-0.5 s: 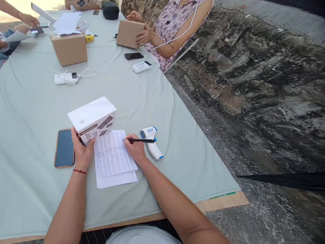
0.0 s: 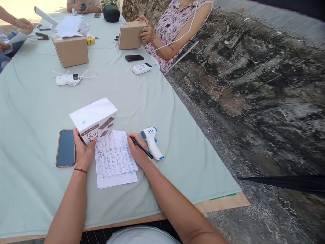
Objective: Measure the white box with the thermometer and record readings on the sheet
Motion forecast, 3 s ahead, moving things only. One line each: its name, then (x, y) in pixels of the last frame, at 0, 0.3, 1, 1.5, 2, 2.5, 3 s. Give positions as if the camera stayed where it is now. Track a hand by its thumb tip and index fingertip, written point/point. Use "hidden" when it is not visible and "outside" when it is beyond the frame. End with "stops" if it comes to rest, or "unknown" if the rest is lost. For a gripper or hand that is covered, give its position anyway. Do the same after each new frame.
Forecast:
black pen: (142, 148) (126, 152) (125, 160) stops
white and blue infrared thermometer: (152, 142) (152, 142) (138, 137) (119, 134) (119, 134) (118, 134) (135, 138)
left hand: (97, 138)/(80, 125) (96, 137)/(78, 126) (95, 136)/(85, 127) (94, 136)/(88, 127) stops
right hand: (128, 139)/(126, 138) (127, 141)/(119, 137) (136, 140)/(132, 139) (119, 138)/(117, 143) (118, 137)/(116, 141) (118, 137)/(116, 141) (133, 142)/(129, 143)

